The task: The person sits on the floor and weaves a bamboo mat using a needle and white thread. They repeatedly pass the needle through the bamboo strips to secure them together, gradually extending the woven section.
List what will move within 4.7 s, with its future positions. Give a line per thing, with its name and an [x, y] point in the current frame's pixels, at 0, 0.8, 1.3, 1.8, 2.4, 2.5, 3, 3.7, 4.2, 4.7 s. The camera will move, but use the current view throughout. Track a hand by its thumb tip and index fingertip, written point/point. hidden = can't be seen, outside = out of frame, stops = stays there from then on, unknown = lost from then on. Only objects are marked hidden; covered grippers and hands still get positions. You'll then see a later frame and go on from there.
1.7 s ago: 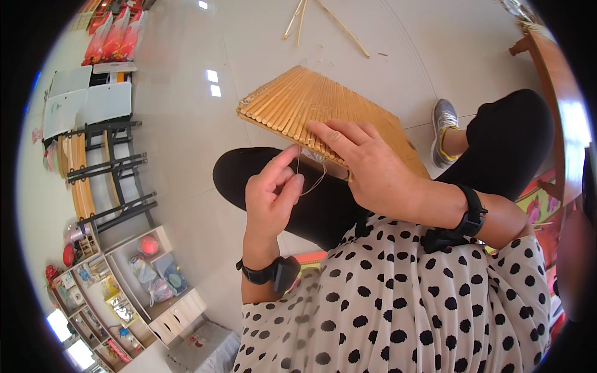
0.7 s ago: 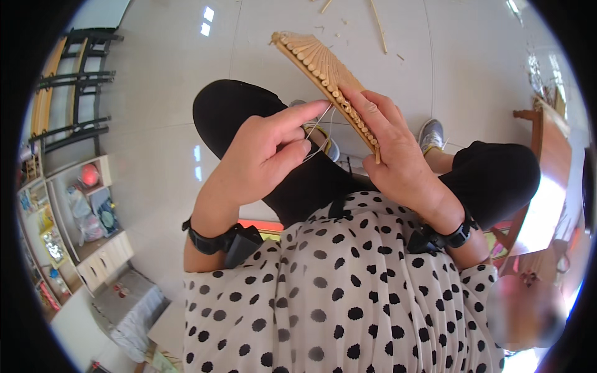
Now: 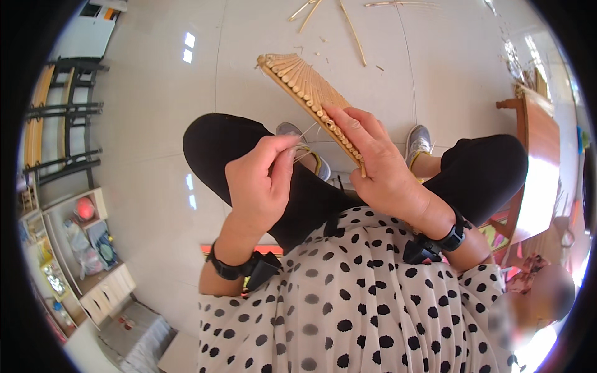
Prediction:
bamboo mat: [317, 96] [328, 106] [326, 105] [326, 103] [330, 108] [329, 108] [330, 106] [334, 101] [339, 94] [343, 100]
needle with white thread: [306, 133] [285, 144] [279, 143] [284, 139] [292, 147] [293, 156] [278, 157] [290, 140] [286, 131] [276, 130]
left hand: [288, 149]/[293, 140] [274, 161]/[278, 154] [268, 159]/[272, 153] [274, 152]/[278, 146] [283, 144]/[284, 144] [282, 142]/[283, 143] [267, 135]/[265, 139] [280, 130]/[280, 133] [275, 112]/[268, 109] [256, 118]/[255, 111]
right hand: [367, 166]/[330, 106] [348, 173]/[307, 116] [341, 175]/[301, 116] [343, 175]/[303, 114] [342, 178]/[304, 119] [333, 176]/[302, 120] [323, 170]/[291, 113] [331, 164]/[301, 106] [329, 154]/[302, 95] [307, 152]/[292, 98]

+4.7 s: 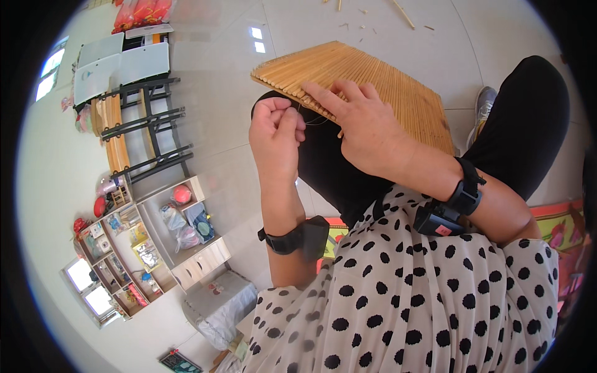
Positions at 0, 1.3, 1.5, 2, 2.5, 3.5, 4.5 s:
bamboo mat: [359, 76] [369, 76] [369, 76] [374, 74] [362, 69] [477, 17] [438, 23]
left hand: [288, 110]/[288, 104] [297, 84]/[278, 97] [296, 86]/[278, 97] [297, 86]/[254, 80] [260, 100]/[244, 74] [431, 48]/[426, 31] [459, 81]/[450, 77]
right hand: [338, 130]/[311, 88] [343, 136]/[312, 90] [341, 136]/[312, 91] [341, 137]/[316, 92] [359, 123]/[342, 74] [459, 25]/[455, 55] [473, 96]/[484, 100]

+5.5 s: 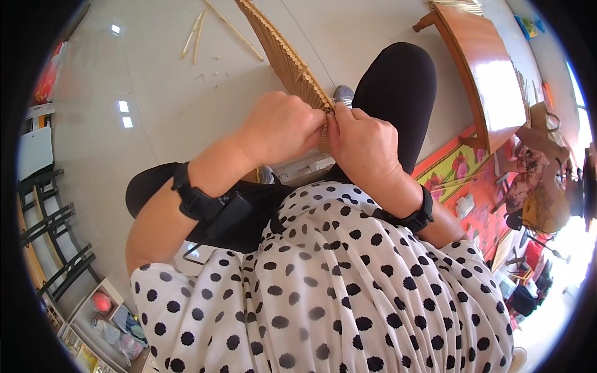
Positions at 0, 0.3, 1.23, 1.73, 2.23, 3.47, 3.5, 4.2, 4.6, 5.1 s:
bamboo mat: [294, 71] [271, 67] [307, 85] [293, 77] [287, 69] [299, 70] [299, 70] [291, 79] [283, 86] [287, 81]
needle with white thread: hidden [308, 123] [302, 122] [291, 94] [280, 115] [253, 135] [253, 134] [240, 136] [210, 83] [232, 135]
left hand: [309, 128]/[301, 130] [295, 138]/[287, 140] [280, 137]/[269, 139] [261, 109]/[261, 107] [274, 100]/[280, 102] [216, 147]/[219, 141] [218, 147]/[220, 141] [218, 136]/[223, 132] [205, 108]/[215, 105] [212, 126]/[219, 122]
right hand: [328, 122]/[338, 119] [316, 125]/[322, 114] [349, 92]/[361, 101] [336, 99]/[348, 106] [321, 117]/[342, 120] [337, 100]/[350, 105] [337, 100]/[349, 102] [341, 93]/[346, 86] [333, 113]/[338, 96] [334, 97]/[348, 105]

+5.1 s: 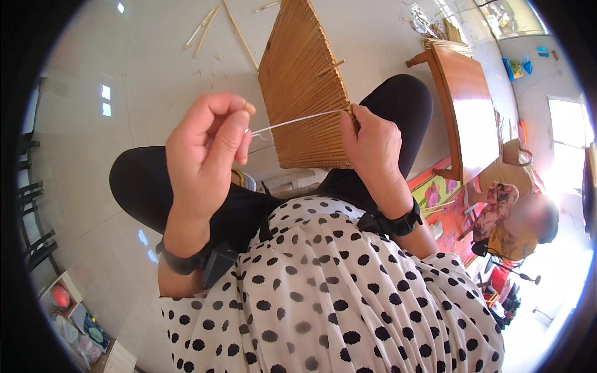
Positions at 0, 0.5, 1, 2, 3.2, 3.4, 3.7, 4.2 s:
bamboo mat: [300, 91] [298, 101] [298, 98] [299, 92] [300, 86] [305, 88] [316, 86] [317, 74]
needle with white thread: [259, 129] [199, 77] [323, 113] [345, 114] [344, 115] [338, 117] [328, 127] [313, 131]
left hand: [241, 114]/[247, 112] [206, 94]/[214, 91] [302, 130]/[306, 124] [325, 133]/[328, 126] [324, 131]/[326, 129] [320, 131]/[325, 124] [307, 134]/[316, 129] [297, 140]/[303, 134]
right hand: [342, 114]/[353, 123] [343, 123]/[350, 112] [348, 134]/[344, 117] [358, 122]/[359, 109] [356, 124]/[355, 107] [352, 132]/[355, 113] [347, 137]/[356, 122] [339, 146]/[351, 133]

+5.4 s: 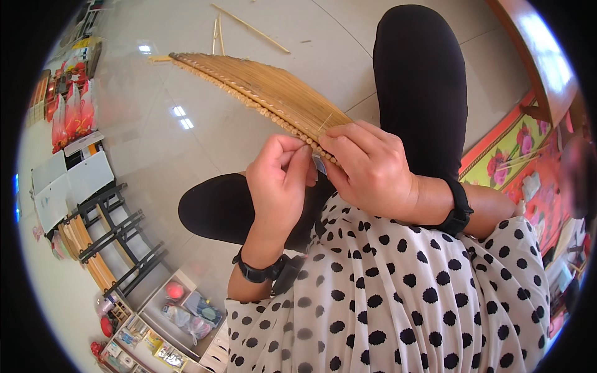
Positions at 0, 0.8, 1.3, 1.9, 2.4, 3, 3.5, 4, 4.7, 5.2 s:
bamboo mat: [278, 96] [254, 113] [258, 111] [276, 90] [278, 61] [265, 43] [306, 62] [286, 70] [273, 60] [269, 63]
needle with white thread: [323, 125] [298, 161] hidden hidden [293, 52] [297, 32] [190, 74] [119, 122] [277, 79] [272, 83]
left hand: [305, 146]/[304, 150] [248, 154]/[234, 129] [258, 114]/[254, 103] [289, 114]/[274, 102] [323, 107]/[301, 82] [300, 40]/[298, 41] [170, 78]/[185, 61] [132, 125]/[147, 117] [267, 106]/[268, 91] [264, 110]/[264, 95]
right hand: [331, 159]/[333, 149] [327, 147]/[314, 135] [336, 127]/[319, 119] [299, 57]/[327, 66] [301, 11]/[338, 26] [300, 13]/[340, 25] [313, 13]/[354, 19] [301, 23]/[342, 28] [302, 30]/[334, 43] [294, 36]/[328, 43]

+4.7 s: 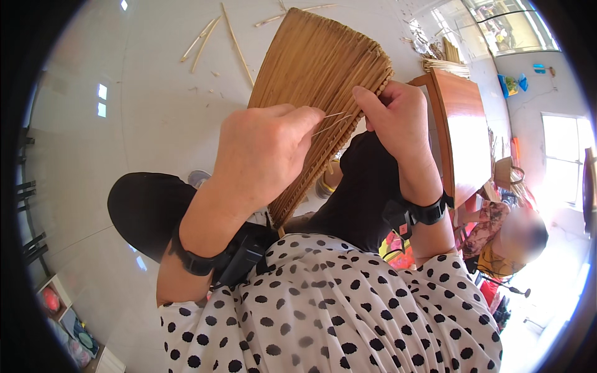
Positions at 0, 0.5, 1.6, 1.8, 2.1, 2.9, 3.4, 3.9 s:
bamboo mat: [310, 93] [308, 94] [295, 100] [282, 102] [252, 95] [227, 88] [223, 91] [227, 88]
needle with white thread: [332, 115] [329, 115] [300, 107] [278, 101] [232, 101] [170, 153] [174, 152] [173, 146]
left hand: [304, 130]/[315, 119] [302, 132]/[313, 120] [265, 116]/[283, 105] [246, 107]/[259, 98] [204, 111]/[215, 99] [150, 164]/[155, 150] [161, 159]/[164, 147] [161, 158]/[160, 154]
right hand: [355, 89]/[365, 111] [352, 91]/[363, 109] [322, 84]/[337, 103] [294, 89]/[308, 94] [241, 130]/[263, 82] [198, 166]/[202, 111] [198, 169]/[199, 116] [204, 163]/[206, 108]

